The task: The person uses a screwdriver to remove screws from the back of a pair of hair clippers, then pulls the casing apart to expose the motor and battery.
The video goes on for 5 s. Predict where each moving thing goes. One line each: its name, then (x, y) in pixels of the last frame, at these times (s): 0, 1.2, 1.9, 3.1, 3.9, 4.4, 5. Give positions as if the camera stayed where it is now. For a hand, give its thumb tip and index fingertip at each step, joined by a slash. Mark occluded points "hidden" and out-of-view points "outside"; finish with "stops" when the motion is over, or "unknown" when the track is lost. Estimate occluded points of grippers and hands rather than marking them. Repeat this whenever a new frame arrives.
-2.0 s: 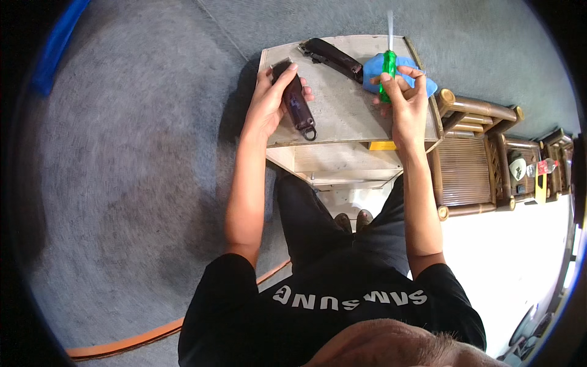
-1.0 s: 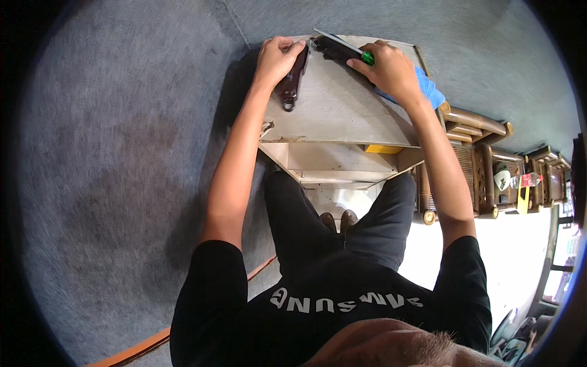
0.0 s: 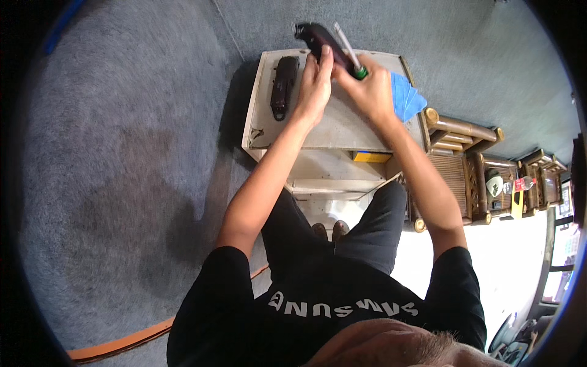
dark maroon hair clipper: (328, 48) (301, 107) (301, 104) (321, 107) stops
green-handled screwdriver: (359, 68) (365, 108) (366, 111) (390, 118) (390, 119) (387, 118) (385, 114)
left hand: (322, 50)/(333, 53) (291, 90)/(311, 101) (297, 91)/(310, 94) (327, 100)/(328, 110) (328, 97)/(324, 113) stops
right hand: (331, 70)/(346, 62) (371, 117)/(370, 111) (371, 115)/(371, 112) (387, 123)/(385, 112) (390, 122)/(397, 94) (389, 126)/(394, 100) (382, 118)/(387, 92)

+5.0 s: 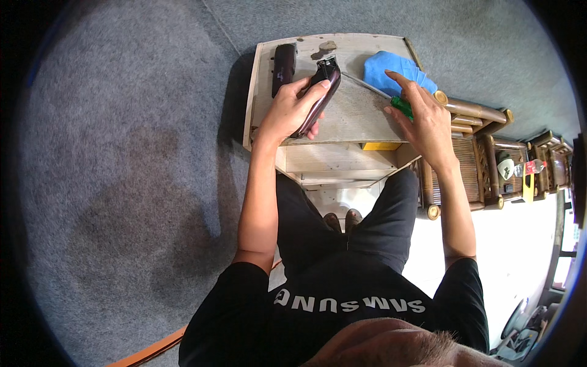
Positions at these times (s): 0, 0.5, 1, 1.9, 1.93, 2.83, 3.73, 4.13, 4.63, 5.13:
dark maroon hair clipper: (318, 96) (317, 97) (316, 97) (322, 99) (321, 99) (323, 99) (314, 95) (291, 93) (276, 93) (275, 93)
green-handled screwdriver: (393, 101) (391, 102) (388, 105) (373, 81) (372, 81) (370, 81) (375, 90) (366, 110) (357, 133) (354, 133)
small dark screw: hidden hidden hidden hidden hidden (352, 81) (341, 89) stops
left hand: (329, 84)/(326, 100) (327, 84)/(324, 100) (326, 83)/(322, 100) (329, 88)/(326, 102) (329, 89)/(326, 103) (329, 92)/(331, 100) (316, 80)/(322, 93) (277, 70)/(305, 84) (252, 73)/(288, 92) (250, 73)/(285, 90)
right hand: (390, 106)/(394, 77) (393, 108)/(398, 81) (386, 110)/(393, 103) (350, 78)/(352, 87) (349, 79)/(352, 88) (353, 84)/(354, 87) (374, 101)/(375, 83) (371, 117)/(362, 104) (361, 141)/(353, 129) (360, 141)/(352, 131)

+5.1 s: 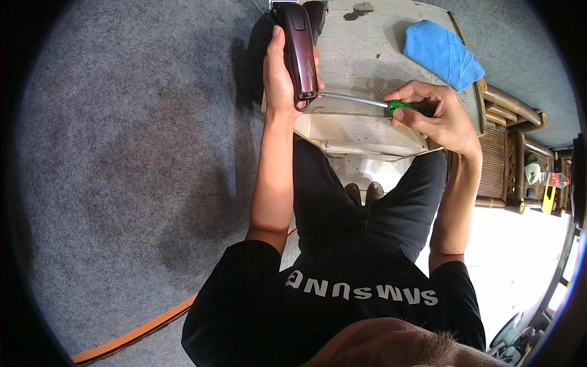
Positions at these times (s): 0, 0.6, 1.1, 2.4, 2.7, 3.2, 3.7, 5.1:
dark maroon hair clipper: (300, 53) (324, 52) (323, 52) (322, 53) (324, 53) (324, 53) (323, 53) (350, 40)
green-handled screwdriver: (390, 106) (394, 114) (391, 116) (396, 110) (397, 111) (398, 112) (398, 111) (424, 88)
left hand: (270, 30)/(313, 50) (321, 32)/(326, 33) (315, 29)/(326, 38) (312, 27)/(326, 45) (316, 26)/(328, 39) (316, 26)/(329, 38) (316, 27)/(328, 39) (345, 11)/(354, 31)
right hand: (395, 117)/(387, 104) (401, 118)/(396, 117) (391, 118)/(400, 103) (400, 117)/(404, 86) (402, 118)/(406, 81) (403, 119)/(406, 79) (404, 120)/(401, 74) (429, 93)/(429, 63)

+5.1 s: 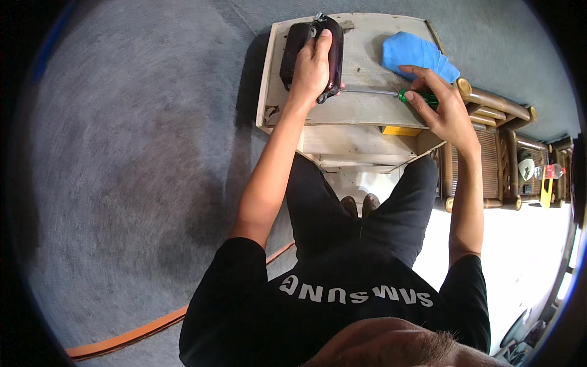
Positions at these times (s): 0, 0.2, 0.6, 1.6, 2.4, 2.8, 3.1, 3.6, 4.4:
green-handled screwdriver: (402, 95) (402, 96) (401, 95) (409, 98) (405, 94) (401, 94) (401, 92) (407, 94) (352, 84)
left hand: (327, 31)/(337, 48) (326, 32)/(337, 48) (326, 32)/(336, 49) (336, 37)/(337, 52) (328, 35)/(334, 50) (324, 35)/(332, 49) (321, 34)/(329, 47) (320, 34)/(330, 51) (314, 34)/(325, 50)
right hand: (406, 99)/(405, 71) (404, 104)/(405, 71) (405, 104)/(404, 74) (413, 107)/(422, 91) (416, 103)/(417, 82) (411, 101)/(419, 87) (414, 102)/(414, 86) (407, 101)/(415, 89) (344, 95)/(354, 89)

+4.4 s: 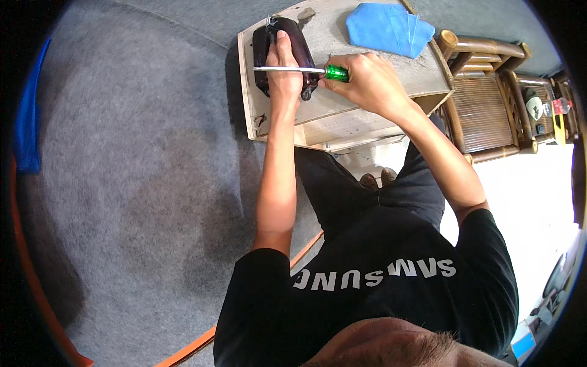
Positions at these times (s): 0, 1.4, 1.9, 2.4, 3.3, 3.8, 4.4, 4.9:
dark maroon hair clipper: (302, 55) (303, 57) (307, 50) (315, 45) (311, 45) (313, 44) (308, 46) (308, 47)
green-handled screwdriver: (328, 72) (377, 78) (381, 76) (383, 92) (377, 74) (381, 68) stops
left hand: (277, 33)/(295, 44) (281, 33)/(296, 41) (290, 32)/(300, 44) (292, 40)/(296, 33) (301, 30)/(304, 40) (299, 29)/(301, 40) (297, 29)/(301, 40) (294, 28)/(297, 39)
right hand: (323, 85)/(332, 76) (390, 79)/(381, 70) (388, 75)/(385, 71) (388, 85)/(377, 89) (382, 81)/(390, 66) (390, 78)/(392, 61) (390, 71)/(389, 52) (390, 73)/(389, 52)

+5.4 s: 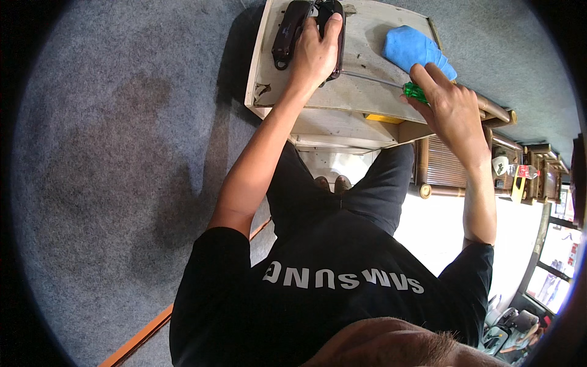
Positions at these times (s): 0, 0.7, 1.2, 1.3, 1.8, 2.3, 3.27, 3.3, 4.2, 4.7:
dark maroon hair clipper: (338, 39) (335, 39) (331, 39) (331, 38) (331, 40) (333, 40) (331, 44) (333, 44) (334, 53) (346, 55)
green-handled screwdriver: (406, 89) (409, 82) (366, 69) (361, 67) (353, 68) (360, 70) (379, 49) (376, 49) (364, 49) (372, 46)
small dark screw: hidden hidden hidden hidden hidden (341, 72) (361, 66) (361, 66) hidden hidden
left hand: (337, 19)/(322, 25) (334, 13)/(327, 28) (329, 13)/(312, 28) (328, 13)/(310, 27) (329, 15)/(307, 24) (330, 15)/(304, 23) (320, 19)/(327, 25) (321, 21)/(328, 24) (326, 29)/(328, 30) (341, 42)/(343, 31)
right hand: (409, 95)/(419, 77) (408, 90)/(422, 82) (345, 70)/(356, 67) (340, 70)/(352, 67) (342, 77)/(345, 70) (346, 77)/(349, 65) (363, 48)/(373, 56) (360, 48)/(369, 58) (349, 55)/(356, 61) (357, 53)/(362, 51)

